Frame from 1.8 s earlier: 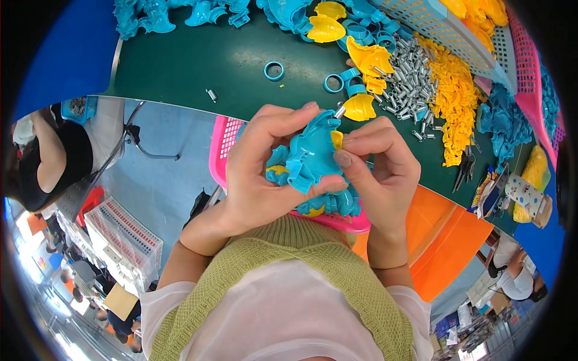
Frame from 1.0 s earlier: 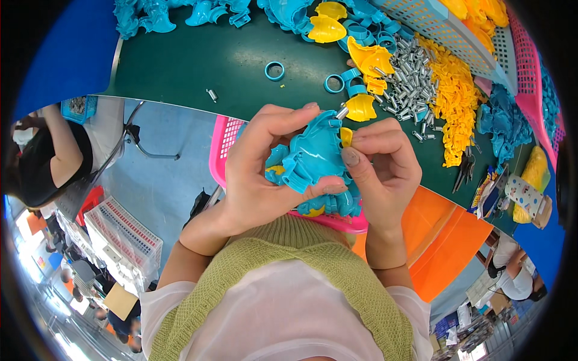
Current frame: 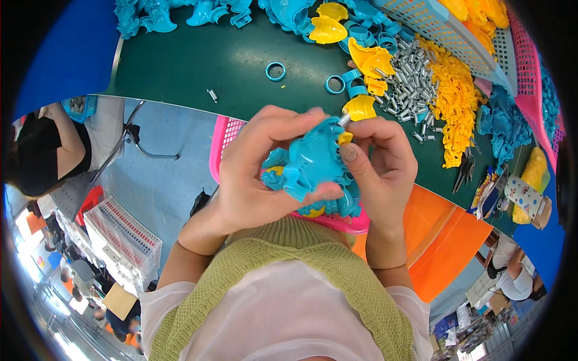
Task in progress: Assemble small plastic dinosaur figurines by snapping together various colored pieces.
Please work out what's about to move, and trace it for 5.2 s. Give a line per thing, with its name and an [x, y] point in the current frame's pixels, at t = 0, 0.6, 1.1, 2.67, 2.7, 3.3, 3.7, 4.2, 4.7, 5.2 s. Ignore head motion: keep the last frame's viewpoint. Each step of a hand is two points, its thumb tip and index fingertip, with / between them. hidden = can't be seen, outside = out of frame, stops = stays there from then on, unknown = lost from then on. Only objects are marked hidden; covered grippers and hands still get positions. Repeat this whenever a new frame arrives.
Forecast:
blue dinosaur half shell with metal spring: [315, 157] [316, 157] [318, 159] [312, 139] [313, 139] [317, 138] [314, 140] [320, 156] [312, 164] [306, 158]
small yellow spine piece: [345, 138] [340, 142] [342, 143] [340, 151] [342, 152] [338, 159] [335, 160] [337, 180] [326, 193] [324, 182]
yellow belly shell: [359, 107] [359, 107] [359, 107] [359, 107] [359, 107] [359, 107] [360, 118] [361, 131] [354, 137] [321, 142]
left hand: [331, 199]/[314, 116] [328, 196]/[313, 118] [331, 197]/[320, 121] [319, 166]/[306, 93] [320, 170]/[309, 98] [313, 161]/[308, 105] [316, 161]/[309, 106] [324, 176]/[320, 120] [308, 182]/[311, 127] [312, 176]/[312, 129]
right hand: [339, 151]/[351, 137] [335, 158]/[353, 139] [337, 159]/[354, 142] [432, 131]/[438, 124] [429, 129]/[434, 122] [392, 104]/[397, 98] [366, 122]/[367, 106] [358, 130]/[369, 114] [343, 139]/[346, 123] [337, 142]/[343, 131]

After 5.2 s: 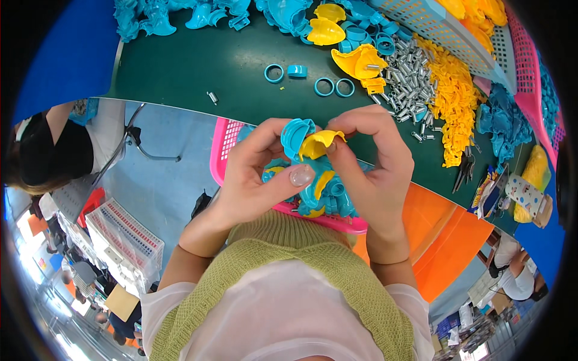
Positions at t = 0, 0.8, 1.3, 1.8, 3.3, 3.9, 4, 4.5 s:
blue dinosaur half shell with metal spring: [305, 158] [308, 153] [310, 151] [308, 149] [298, 148] [285, 152] [292, 156] [335, 142]
small yellow spine piece: [323, 182] [325, 177] [326, 176] [326, 172] [325, 178] [336, 153] [337, 149] [346, 127]
yellow belly shell: [320, 143] [324, 129] [326, 128] [322, 127] [322, 134] [313, 128] [321, 132] [306, 137]
left hand: [312, 176]/[311, 130] [307, 168]/[303, 126] [312, 168]/[308, 119] [313, 166]/[306, 116] [314, 176]/[303, 122] [320, 183]/[288, 105] [323, 194]/[297, 113] [312, 173]/[304, 98]
right hand: [336, 142]/[342, 131] [340, 135]/[345, 131] [345, 135]/[344, 129] [343, 133]/[341, 129] [330, 139]/[326, 121] [316, 146]/[335, 93] [327, 136]/[352, 87] [372, 96]/[393, 70]

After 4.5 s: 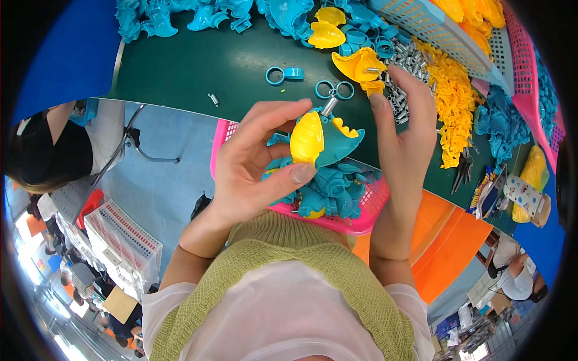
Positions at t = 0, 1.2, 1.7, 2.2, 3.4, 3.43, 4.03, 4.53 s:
blue dinosaur half shell with metal spring: [334, 144] [344, 146] [343, 147] [346, 143] [344, 147] [344, 147] [357, 168] [336, 142]
yellow belly shell: [307, 139] [318, 142] [317, 143] [319, 138] [329, 158] [328, 158] [344, 181] [332, 163]
plain blue dinosaur half shell: hidden hidden hidden [502, 142] [361, 132] [361, 131] [366, 139] [355, 126]
left hand: [312, 175]/[304, 101] [321, 176]/[316, 110] [321, 175]/[315, 110] [323, 171]/[318, 105] [329, 191]/[333, 122] [328, 191]/[332, 122] [332, 198]/[353, 158] [326, 184]/[335, 135]
right hand: [370, 99]/[390, 73] [484, 123]/[490, 122] [495, 120]/[501, 119] [501, 131]/[507, 133] [365, 156]/[371, 117] [365, 158]/[371, 118] [382, 154]/[378, 124] [364, 163]/[368, 113]

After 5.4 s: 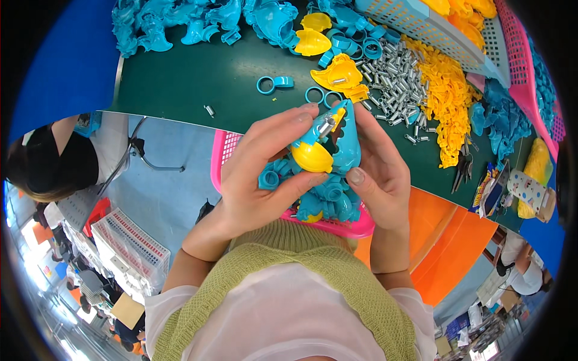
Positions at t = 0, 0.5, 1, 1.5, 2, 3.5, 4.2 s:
blue dinosaur half shell with metal spring: [316, 134] [317, 131] [320, 131] [334, 135] [316, 153] [330, 148] [319, 146]
small yellow spine piece: [338, 116] [333, 112] [334, 113] [341, 126] [328, 135] [342, 144] [328, 150]
yellow belly shell: [312, 157] [313, 157] [315, 158] [331, 168] [330, 179] [308, 165] hidden
plain blue dinosaur half shell: [348, 140] [352, 139] [351, 139] [356, 151] [344, 153] [340, 161] [323, 160]
left hand: [315, 178]/[307, 119] [319, 175]/[311, 121] [317, 174]/[309, 124] [324, 179]/[325, 140] [320, 187]/[314, 129] [328, 182]/[335, 131] [318, 180]/[322, 136]
right hand: [352, 171]/[356, 106] [359, 168]/[350, 110] [353, 171]/[351, 108] [349, 176]/[347, 114] [348, 180]/[343, 117] [312, 189]/[346, 112] [317, 179]/[331, 138]

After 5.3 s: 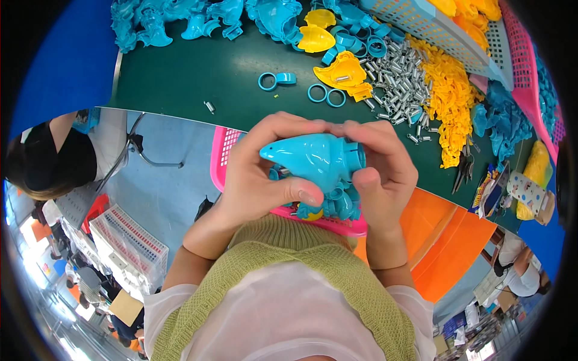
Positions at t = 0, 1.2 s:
blue dinosaur half shell with metal spring: [312, 162] [296, 162]
plain blue dinosaur half shell: [312, 152] [296, 155]
blue plastic ring: [335, 97] [336, 156]
left hand: [324, 200]/[319, 127] [312, 191]/[313, 137]
right hand: [351, 178]/[349, 131] [341, 176]/[340, 143]

